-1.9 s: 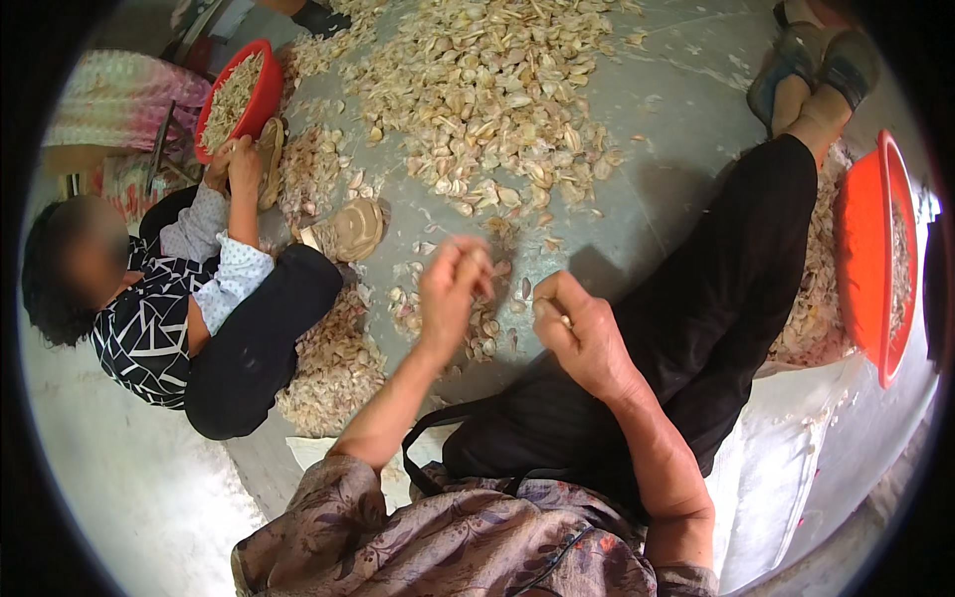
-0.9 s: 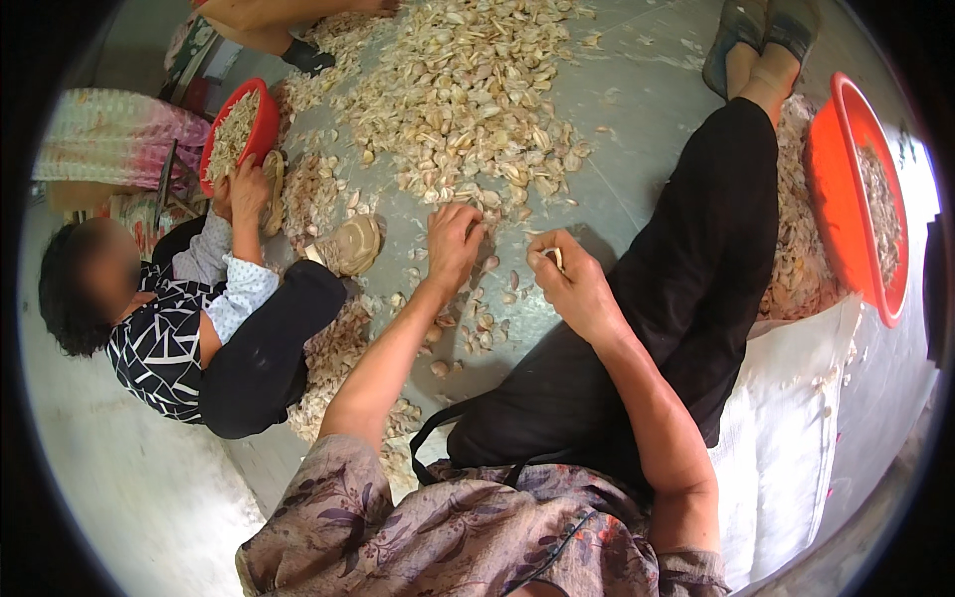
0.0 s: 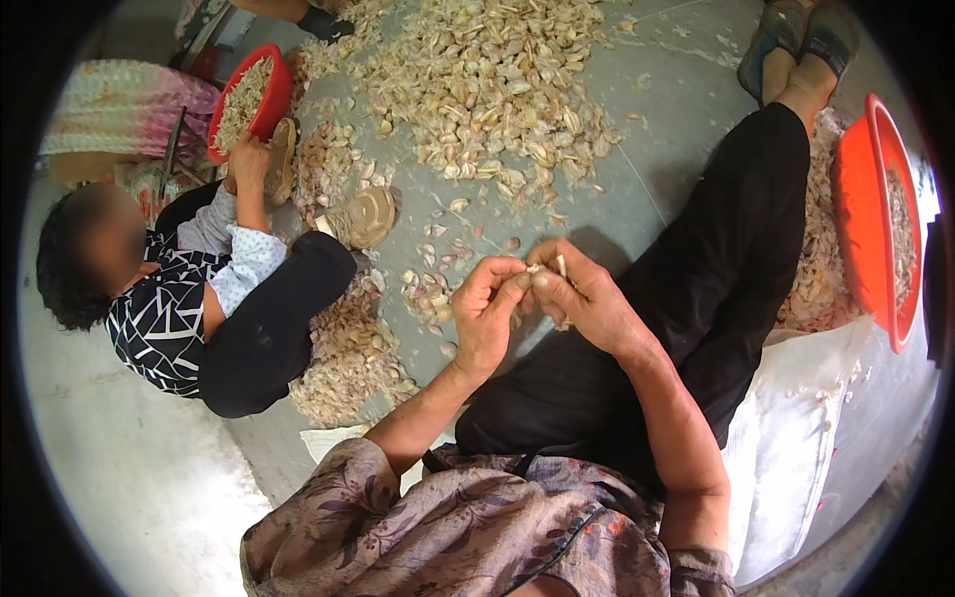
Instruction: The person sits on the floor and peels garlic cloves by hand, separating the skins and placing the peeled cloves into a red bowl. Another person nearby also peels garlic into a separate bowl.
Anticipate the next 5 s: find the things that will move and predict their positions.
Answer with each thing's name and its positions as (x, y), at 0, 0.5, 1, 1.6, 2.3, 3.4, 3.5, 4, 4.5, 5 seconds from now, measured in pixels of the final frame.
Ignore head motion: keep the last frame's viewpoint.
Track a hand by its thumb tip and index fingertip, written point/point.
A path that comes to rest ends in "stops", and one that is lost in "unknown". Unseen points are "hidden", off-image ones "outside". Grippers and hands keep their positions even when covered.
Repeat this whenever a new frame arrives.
handful of garlic cloves: (560, 287) (579, 262) (571, 280) (576, 281) (596, 272) (581, 245) (588, 244) (534, 307) (560, 274) (572, 279)
white garlic clove: hidden (455, 207) (534, 255) (545, 253) hidden hidden hidden hidden hidden hidden
unpeeled garlic clove: hidden hidden hidden hidden hidden (484, 186) (501, 201) (503, 288) (520, 280) hidden
left hand: (523, 274)/(526, 270) (464, 208)/(466, 195) (533, 263)/(531, 246) (551, 266)/(548, 235) (510, 266)/(513, 254) (477, 191)/(479, 178) (498, 206)/(498, 194) (519, 300)/(512, 277) (527, 281)/(527, 273) (489, 213)/(489, 201)
right hand: (542, 275)/(541, 281) (564, 240)/(555, 244) (552, 255)/(552, 266) (555, 255)/(557, 260) (596, 224)/(588, 249) (565, 226)/(563, 236) (561, 233)/(572, 238) (523, 279)/(537, 291) (541, 263)/(546, 269) (563, 231)/(564, 268)

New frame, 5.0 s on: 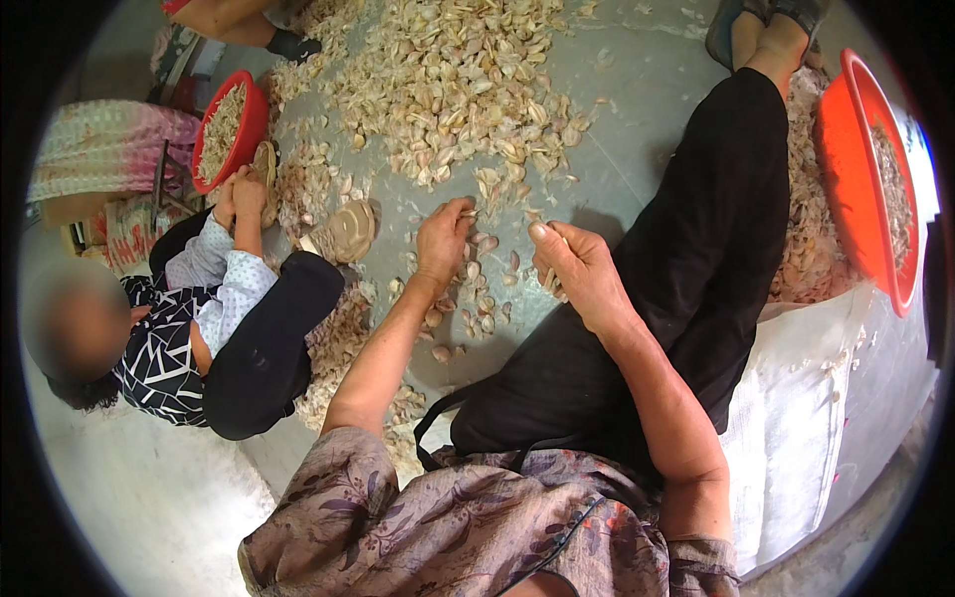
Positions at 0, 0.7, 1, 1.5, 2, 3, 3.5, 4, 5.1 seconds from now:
handful of garlic cloves: (551, 276) (561, 259) (566, 255) (560, 247) (537, 273) (555, 256) (543, 260) (554, 269) (553, 267)
papery garlic clove: hidden hidden hidden (496, 206) (503, 274) hidden hidden hidden hidden
unpeeled garlic clove: hidden hidden hidden hidden hidden (447, 175) (510, 242) (529, 253) (528, 259)
left hand: (470, 218)/(469, 205) (481, 181)/(480, 168) (484, 178)/(483, 160) (496, 215)/(495, 202) (514, 280)/(508, 267) (450, 178)/(446, 170) (504, 240)/(507, 229) (526, 255)/(520, 235) (508, 259)/(518, 252)
right hand: (536, 229)/(543, 265) (549, 215)/(550, 245) (554, 213)/(552, 239) (536, 223)/(542, 232) (510, 265)/(523, 272) (530, 235)/(520, 246) (515, 253)/(533, 257) (539, 234)/(546, 258) (538, 244)/(533, 256)

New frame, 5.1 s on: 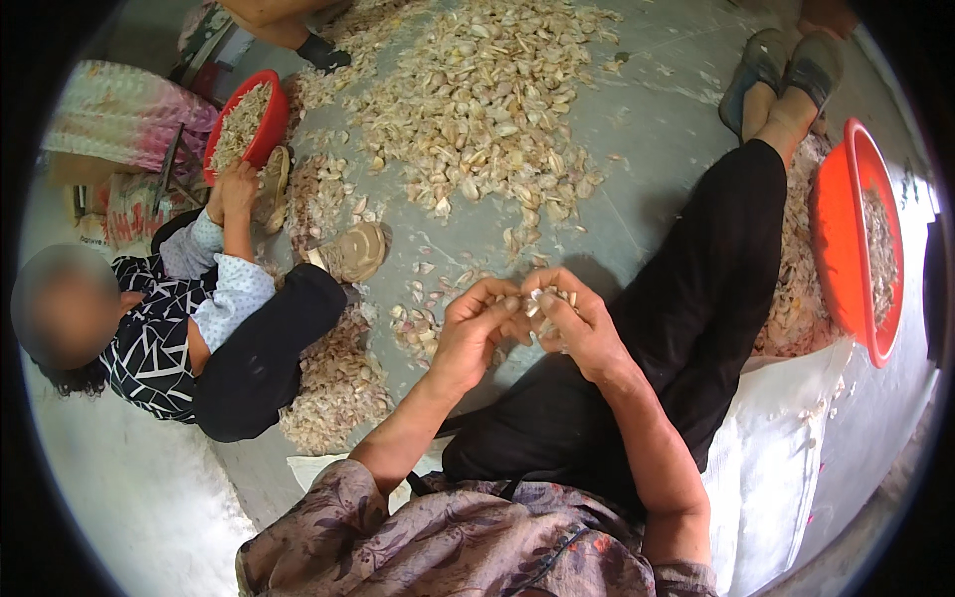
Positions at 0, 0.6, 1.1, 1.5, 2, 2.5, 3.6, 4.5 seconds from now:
handful of garlic cloves: (554, 313) (561, 308) (561, 304) (561, 300) hidden hidden hidden (529, 354)
white-skinned garlic clove: hidden (448, 209) (517, 290) (511, 284) (523, 292) (512, 291) (509, 301) hidden
left hand: (511, 302)/(520, 295) (451, 217)/(445, 207) (508, 299)/(517, 289) (498, 274)/(509, 271) (518, 294)/(517, 294) (512, 285)/(521, 289) (543, 307)/(525, 295) (515, 232)/(509, 209)
right hand: (543, 291)/(536, 301) (538, 287)/(534, 298) (522, 307)/(535, 311) (540, 283)/(546, 283) (533, 293)/(541, 310) (524, 303)/(527, 311) (545, 289)/(545, 307) (498, 340)/(513, 356)

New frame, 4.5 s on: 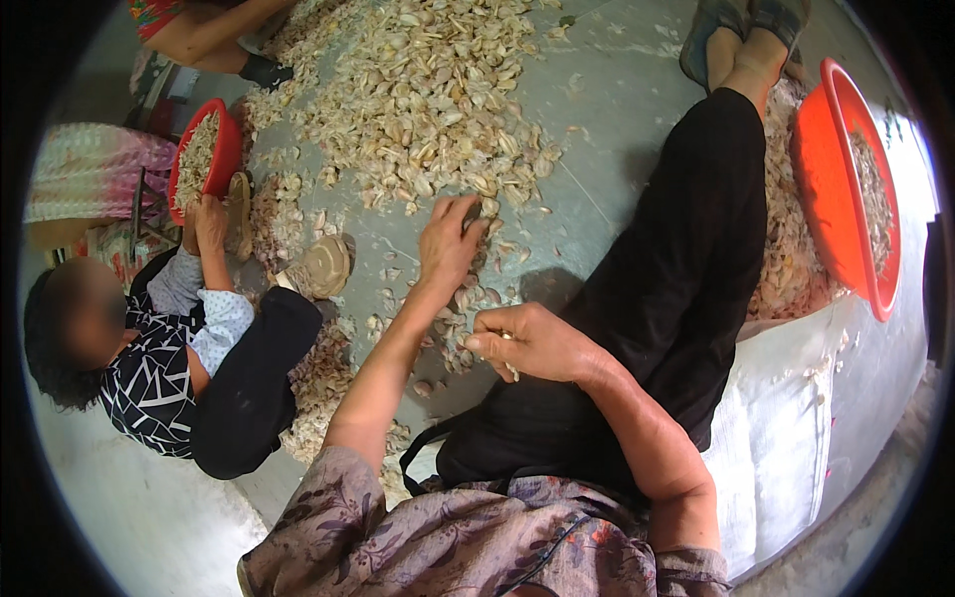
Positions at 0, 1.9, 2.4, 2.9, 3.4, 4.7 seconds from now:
handful of garlic cloves: (504, 352) (520, 330) (530, 342) hidden hidden hidden
pale garlic piece: hidden (488, 297) (495, 300) (471, 314) (467, 321) hidden
left hand: (483, 222)/(474, 200) (499, 304)/(491, 293) (502, 306)/(492, 298) (463, 312)/(472, 306) (468, 315)/(474, 312) (461, 310)/(479, 313)
right hand: (469, 343)/(489, 356) (502, 276)/(509, 299) (509, 268)/(500, 309) (479, 313)/(503, 318) (476, 313)/(496, 323) (473, 310)/(484, 309)

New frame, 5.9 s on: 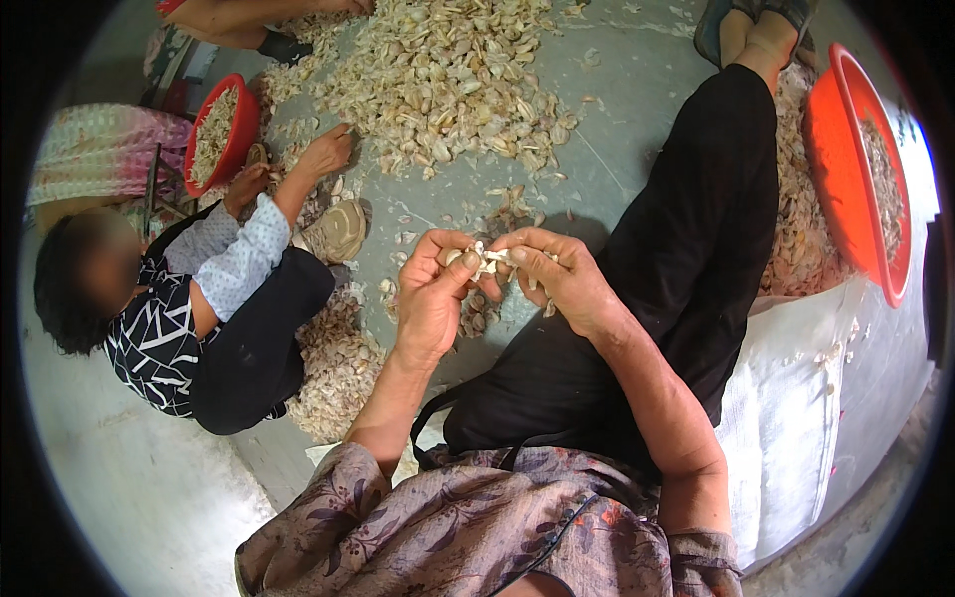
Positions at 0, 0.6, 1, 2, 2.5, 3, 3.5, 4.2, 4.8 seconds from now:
handful of garlic cloves: (543, 287) (521, 285) (497, 301) (526, 267) (526, 290) (524, 273) (523, 283) (502, 308) (504, 298)
pale garlic piece: (483, 258) (487, 284) (482, 297) (488, 289) (491, 285) (482, 262) (475, 246) hidden hidden
left hand: (474, 255)/(473, 244) (492, 288)/(500, 290) (481, 284)/(498, 285) (504, 290)/(504, 293) (481, 276)/(493, 296) (465, 235)/(487, 249) (472, 239)/(476, 238) (485, 190)/(483, 175) (532, 167)/(531, 144)
right hand: (515, 252)/(496, 251) (499, 281)/(506, 266) (496, 290)/(504, 270) (499, 270)/(508, 267) (509, 259)/(508, 273) (497, 262)/(497, 262) (498, 268)/(503, 281) (485, 299)/(497, 299) (487, 282)/(494, 280)

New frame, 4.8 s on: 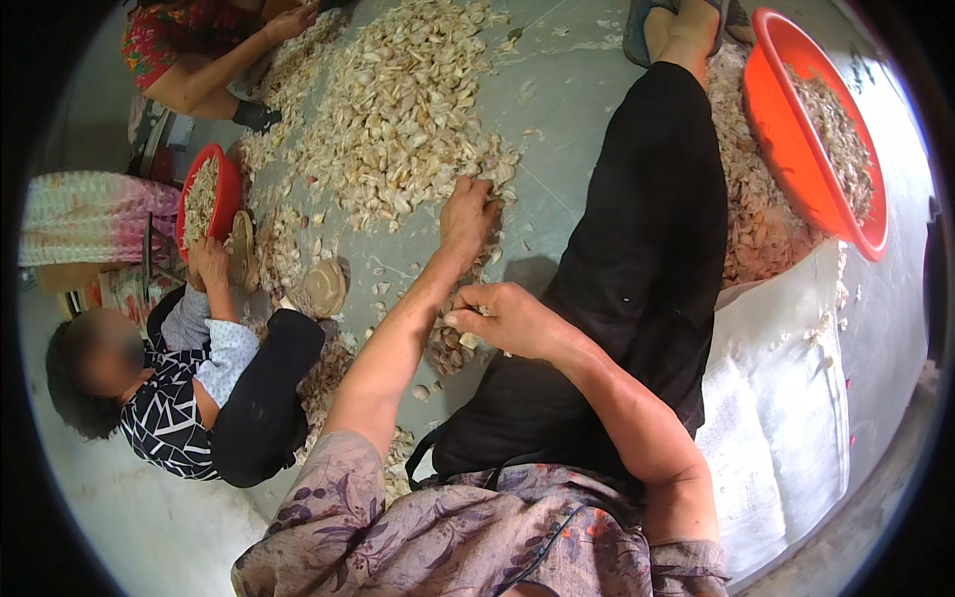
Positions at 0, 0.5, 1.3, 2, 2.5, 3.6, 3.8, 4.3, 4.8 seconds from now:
handful of garlic cloves: (473, 333) (500, 280) (497, 292) (502, 301) (505, 302) (501, 295) (500, 295) (485, 301) (502, 283)
garlic bulb core: hidden (442, 251) (470, 265) (464, 282) (469, 286) (460, 287) (454, 286) (463, 292) hidden
left hand: (493, 205)/(489, 183) (441, 263)/(438, 229) (473, 283)/(463, 262) (465, 281)/(461, 272) (442, 282)/(447, 274) (445, 292)/(451, 278) (448, 292)/(454, 280) (449, 292)/(454, 294) (430, 278)/(451, 281)
right hand: (454, 320)/(462, 318) (472, 273)/(480, 270) (471, 274)/(473, 271) (479, 271)/(481, 282) (478, 277)/(475, 284) (476, 280)/(470, 278) (472, 285)/(468, 282) (465, 301)/(470, 297) (487, 259)/(479, 267)

